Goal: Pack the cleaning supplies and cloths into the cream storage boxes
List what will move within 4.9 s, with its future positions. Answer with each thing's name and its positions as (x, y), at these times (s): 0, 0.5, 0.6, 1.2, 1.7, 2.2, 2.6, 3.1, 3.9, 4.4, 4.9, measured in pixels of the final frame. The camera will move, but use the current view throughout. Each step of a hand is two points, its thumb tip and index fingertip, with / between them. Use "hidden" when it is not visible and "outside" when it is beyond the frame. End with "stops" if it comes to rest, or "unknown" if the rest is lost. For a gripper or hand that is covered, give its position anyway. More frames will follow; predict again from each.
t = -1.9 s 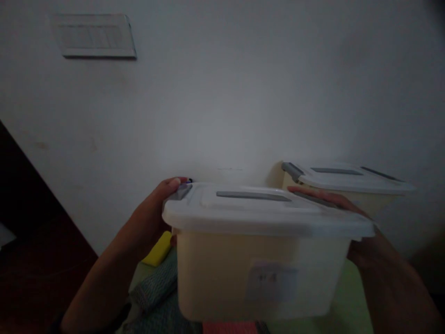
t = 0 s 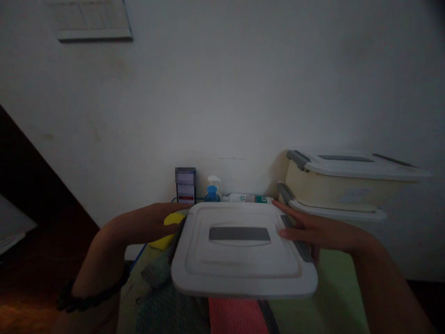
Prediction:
cream storage box: (243, 288) (245, 291) (244, 291) (220, 306) (220, 305) (219, 307) (224, 307) (223, 310) (225, 312) (225, 306) (225, 307)
white box lid with grey handle: (242, 243) (242, 244) (243, 242) (221, 252) (220, 252) (220, 252) (224, 252) (221, 255) (222, 256) stops
left hand: (186, 226)/(196, 208) (206, 205)/(206, 212) (205, 202)/(205, 210) (200, 205)/(197, 211) (200, 207)/(193, 215) (200, 208)/(195, 215) (202, 207)/(195, 215) (202, 208)/(193, 216) (202, 208)/(194, 216) (199, 233)/(203, 214) (196, 264)/(206, 231)
right hand: (279, 231)/(272, 202) (279, 226)/(271, 215) (280, 226)/(271, 213) (265, 233)/(258, 217) (267, 232)/(258, 216) (276, 237)/(258, 221) (251, 236)/(240, 220) (216, 253)/(225, 243) (215, 251)/(230, 248) (222, 243)/(234, 244) (222, 240)/(236, 246)

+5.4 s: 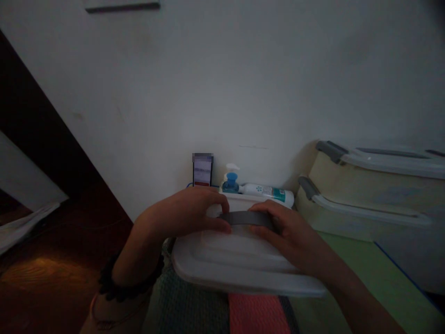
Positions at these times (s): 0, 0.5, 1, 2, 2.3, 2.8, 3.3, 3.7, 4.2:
cream storage box: (247, 286) (244, 287) (242, 279) (239, 273) (233, 248) (226, 244) (226, 245) (229, 245) (245, 243)
white box lid with grey handle: (246, 239) (243, 240) (243, 226) (258, 226) (317, 220) (383, 262) (373, 289) (367, 293) (367, 293)
left hand: (231, 230)/(228, 217) (227, 235)/(230, 211) (217, 202)/(220, 193) (222, 184)/(227, 187) (220, 187)/(225, 193) (217, 200)/(220, 202) (218, 200)/(220, 202) (219, 201)/(219, 205) (221, 200)/(220, 206)
right hand: (252, 226)/(247, 219) (246, 231)/(239, 223) (235, 220)/(249, 219) (253, 218)/(255, 207) (311, 214)/(309, 205) (381, 259)/(377, 250) (375, 289)/(357, 268) (319, 225)/(311, 239) (282, 224)/(270, 220)

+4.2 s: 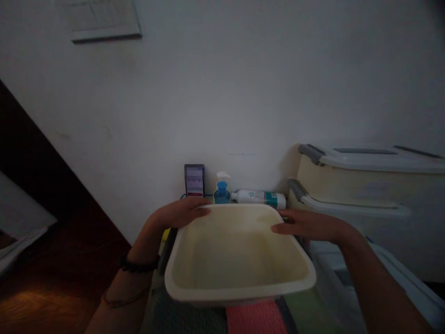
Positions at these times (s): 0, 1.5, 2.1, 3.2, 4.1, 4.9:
cream storage box: (238, 252) (238, 259) (241, 250) (380, 263) (370, 259) (370, 259)
left hand: (212, 210)/(213, 216) (186, 222)/(196, 215) (191, 228)/(207, 211) (307, 248)/(307, 225) (285, 242)/(279, 226) (218, 234)/(216, 236)
right hand: (272, 229)/(263, 226) (288, 230)/(276, 225) (274, 216)/(261, 213) (418, 230)/(393, 237) (389, 217)/(378, 218) (298, 243)/(288, 223)

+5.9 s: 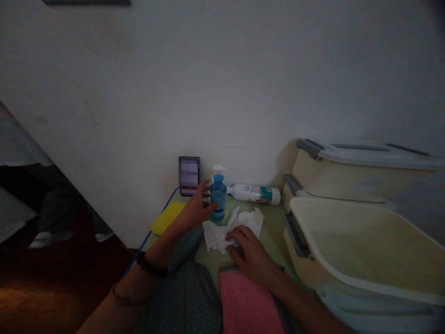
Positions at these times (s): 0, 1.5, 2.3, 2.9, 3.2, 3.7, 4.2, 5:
blue pump bottle: (218, 199) (230, 221) (232, 222) (239, 218) (240, 225) (237, 227) (240, 231) (241, 232)
left hand: (218, 203)/(211, 183) (230, 219)/(228, 210) (212, 193)/(222, 203) (237, 191)/(233, 183) (237, 189)/(238, 183) (237, 195)/(237, 190) (234, 197)/(241, 189) (233, 200)/(240, 188)
right hand: (233, 248)/(225, 243) (228, 254)/(228, 236) (235, 241)/(236, 223) (229, 245)/(234, 226) (237, 246)/(232, 236) (229, 256)/(229, 243) (234, 259)/(233, 248) (235, 254)/(233, 248)

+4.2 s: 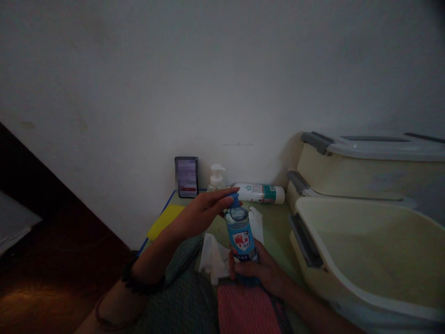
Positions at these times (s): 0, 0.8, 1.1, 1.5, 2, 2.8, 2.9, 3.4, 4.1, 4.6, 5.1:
left hand: (234, 201)/(241, 190) (232, 203)/(240, 190) (233, 203)/(240, 191) (231, 203)/(239, 193) (228, 203)/(239, 191) (228, 204)/(238, 192) (228, 204)/(238, 192) (229, 202)/(237, 194) (227, 201)/(234, 195) (229, 203)/(235, 199) (229, 203)/(236, 199)
right hand: (235, 270)/(235, 255) (237, 264)/(235, 255) (235, 261)/(233, 255) (236, 259)/(234, 253) (239, 260)/(234, 254) (238, 260)/(234, 256) (238, 260)/(235, 256) (236, 259)/(232, 251) (241, 247)/(232, 243) (240, 252)/(233, 247) (241, 253)/(232, 247)

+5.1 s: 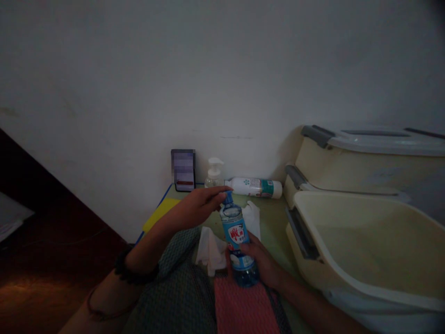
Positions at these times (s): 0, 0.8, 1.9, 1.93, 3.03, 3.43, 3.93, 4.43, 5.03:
blue pump bottle: (238, 239) (239, 236) (357, 222) (357, 228) (344, 232) (340, 233) stops
pink cloth with grey trim: (245, 307) (245, 307) (245, 307) (245, 307) (245, 307) (245, 307) (245, 307) (247, 323) (245, 283)
left hand: (226, 197)/(233, 193) (233, 191)/(235, 186) (304, 239)/(319, 228) (304, 241)/(320, 229) (302, 251)/(317, 231) (286, 242)/(301, 233) (208, 240)/(211, 227) (197, 239)/(203, 226) (189, 235)/(194, 222)
right hand: (238, 246)/(229, 240) (231, 240)/(229, 241) (351, 238)/(333, 216) (351, 241)/(331, 219) unknown

